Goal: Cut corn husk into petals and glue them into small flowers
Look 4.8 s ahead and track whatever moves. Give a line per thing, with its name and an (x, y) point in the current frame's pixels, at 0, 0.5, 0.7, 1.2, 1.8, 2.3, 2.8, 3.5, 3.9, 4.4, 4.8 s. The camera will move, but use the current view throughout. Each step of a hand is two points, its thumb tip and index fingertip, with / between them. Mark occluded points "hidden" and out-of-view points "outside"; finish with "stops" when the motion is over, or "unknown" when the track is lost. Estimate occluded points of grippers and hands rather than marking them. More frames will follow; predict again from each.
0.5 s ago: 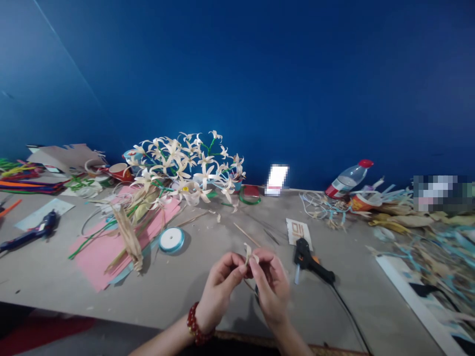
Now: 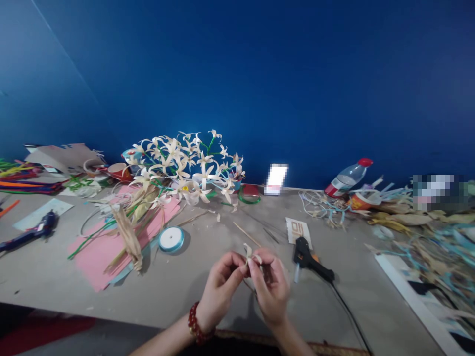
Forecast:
small white corn husk flower: (249, 255) (245, 254) (240, 253) (237, 254) (237, 253) (225, 247) (232, 250) (241, 247) stops
black hot glue gun: (308, 258) (308, 258) (308, 258) (308, 258) (308, 258) (309, 258) (310, 254) (340, 254) (274, 282) stops
left hand: (247, 265)/(245, 273) (242, 263)/(245, 269) (239, 261)/(242, 267) (236, 261)/(237, 264) (235, 260)/(236, 263) (225, 255)/(227, 259) (231, 258)/(232, 262) (238, 255)/(240, 260) (241, 257)/(243, 262) stops
right hand: (253, 262)/(255, 265) (257, 263)/(256, 265) (255, 264)/(253, 266) (248, 268)/(246, 266) (244, 264)/(241, 259) (311, 266)/(310, 253) (316, 265)/(312, 255) (326, 267)/(317, 260) (272, 291)/(263, 280) (268, 290)/(262, 285) (267, 290)/(263, 286)

